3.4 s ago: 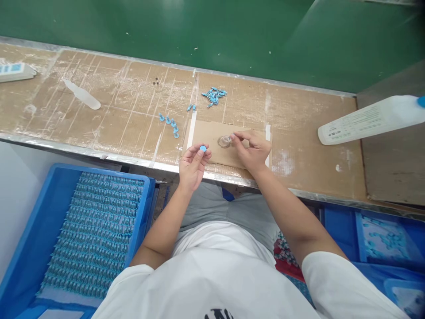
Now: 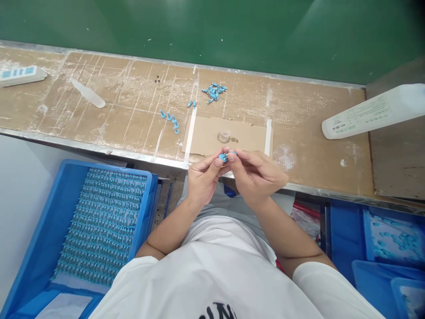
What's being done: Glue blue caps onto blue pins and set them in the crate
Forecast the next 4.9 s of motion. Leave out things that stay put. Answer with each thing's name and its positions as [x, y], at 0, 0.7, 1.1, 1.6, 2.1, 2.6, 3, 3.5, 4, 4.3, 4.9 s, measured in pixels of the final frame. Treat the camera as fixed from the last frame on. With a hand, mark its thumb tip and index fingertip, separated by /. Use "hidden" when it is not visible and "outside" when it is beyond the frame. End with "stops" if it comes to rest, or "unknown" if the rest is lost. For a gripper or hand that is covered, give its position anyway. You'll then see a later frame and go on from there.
round blue cap: [223, 158] [221, 159] [222, 160] [227, 165] [230, 172] [232, 170] [233, 173] [240, 183] [243, 194] [225, 169] [230, 172]
slim blue pin: [232, 152] [229, 153] [232, 155] [239, 164] [244, 174] [246, 171] [245, 169] [251, 177] [251, 184] [234, 157] [239, 158]
left hand: [222, 160]/[222, 151] [222, 162]/[221, 152] [223, 165]/[221, 154] [230, 173]/[226, 158] [233, 181]/[229, 174] [236, 180]/[231, 173] [241, 185]/[229, 172] [245, 194]/[239, 184] [244, 199]/[238, 195] [230, 173]/[219, 169] [229, 172]/[224, 167]
right hand: [230, 158]/[235, 151] [227, 160]/[231, 151] [228, 161]/[238, 141] [232, 171]/[247, 155] [236, 177]/[258, 161] [238, 178]/[254, 164] [244, 180]/[251, 170] [247, 185]/[254, 175] [245, 193]/[250, 181] [231, 166]/[232, 152] [237, 168]/[232, 155]

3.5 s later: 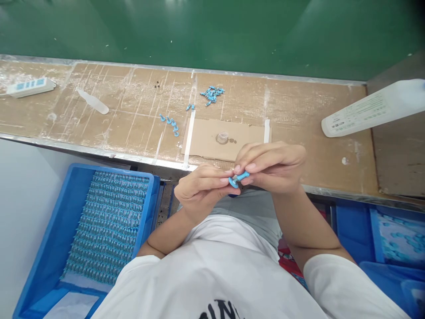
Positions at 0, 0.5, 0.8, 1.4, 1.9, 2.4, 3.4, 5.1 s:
round blue cap: [233, 183] [235, 192] [219, 169] [225, 172] [224, 177] [224, 176] [227, 180] [231, 193]
slim blue pin: [242, 176] [242, 183] [227, 158] [230, 159] [231, 163] [233, 162] [233, 165] [235, 177]
left hand: [239, 193]/[230, 183] [237, 197]/[230, 194] [223, 173]/[215, 169] [224, 172]/[219, 168] [225, 178]/[217, 174] [225, 176]/[218, 173] [230, 180]/[222, 174] [232, 192]/[224, 188]
right hand: [239, 184]/[246, 174] [237, 192]/[242, 180] [224, 167]/[225, 153] [228, 168]/[224, 156] [227, 178]/[227, 160] [227, 177]/[228, 161] [227, 179]/[228, 161] [232, 190]/[232, 176]

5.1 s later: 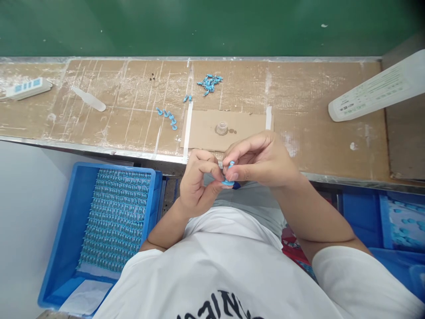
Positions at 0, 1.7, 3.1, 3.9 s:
round blue cap: [228, 183] [228, 186] [229, 189] [225, 174]
slim blue pin: [230, 167] [230, 170] [235, 172] [240, 169]
left hand: [229, 182]/[221, 179] [229, 188]/[221, 181] [231, 187]/[226, 184] [224, 180]/[223, 170]
right hand: [228, 180]/[228, 165] [229, 186]/[227, 168] [229, 189]/[231, 171] [235, 183]/[248, 166]

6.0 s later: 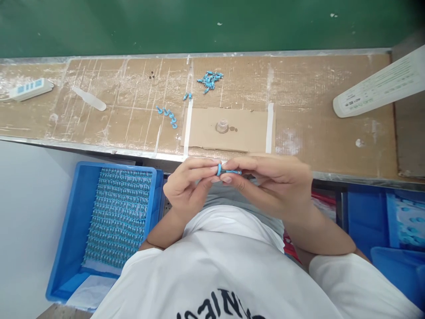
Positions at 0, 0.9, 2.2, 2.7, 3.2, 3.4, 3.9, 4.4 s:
round blue cap: [219, 169] [228, 175] hidden [228, 195] [229, 192] [231, 192] [228, 196] [225, 195]
slim blue pin: [232, 172] [238, 166] [229, 183] [228, 183] [229, 181] [231, 181] [228, 184] [226, 184]
left hand: [218, 178]/[216, 170] [233, 185]/[224, 169] unknown
right hand: [228, 182]/[223, 172] [242, 175]/[229, 158] [233, 186]/[220, 175] [230, 189]/[220, 178] [231, 186]/[220, 175] [233, 186]/[220, 176] [231, 189]/[219, 178] [231, 190]/[218, 179]

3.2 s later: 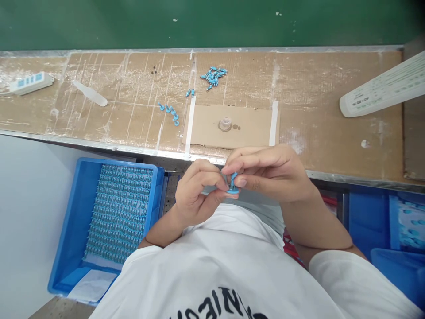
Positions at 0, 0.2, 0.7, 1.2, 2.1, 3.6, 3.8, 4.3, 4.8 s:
round blue cap: [232, 191] [234, 192] [231, 195] [229, 194] [229, 197] [213, 164] [212, 163] [215, 166] [217, 170]
slim blue pin: [233, 180] [235, 180] [232, 183] [230, 182] [230, 184] [224, 166] [223, 167] [225, 169] [228, 173]
left hand: [236, 200]/[226, 189] [234, 197]/[229, 190] [235, 202]/[212, 201] [230, 197]/[208, 199] [231, 202]/[205, 200] [210, 172]/[214, 163] [208, 172]/[215, 164] [210, 175]/[217, 169] [215, 178]/[219, 174]
right hand: [235, 185]/[224, 174] [237, 185]/[225, 175] [235, 189]/[223, 177] [235, 189]/[222, 178] [237, 191]/[222, 181] [223, 175]/[219, 166] [222, 174]/[217, 168] [225, 175]/[218, 173] [228, 179]/[223, 178]

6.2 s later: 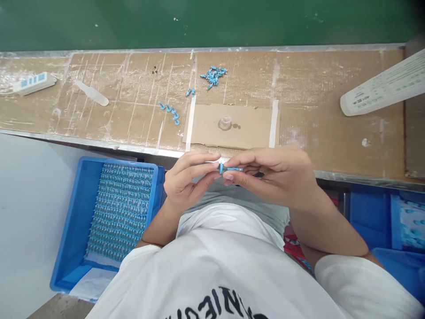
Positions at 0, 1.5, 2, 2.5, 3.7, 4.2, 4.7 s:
round blue cap: [221, 168] hidden [225, 186] hidden [227, 189] [225, 189] [224, 184]
slim blue pin: [232, 169] [227, 170] [227, 172] [225, 171] [226, 175] [224, 175] [224, 171]
right hand: [231, 179]/[225, 168] [229, 177]/[216, 159] [230, 179]/[217, 166] [228, 177]/[217, 165] [229, 181]/[217, 172] [227, 182]/[216, 173] [225, 176]/[215, 167]

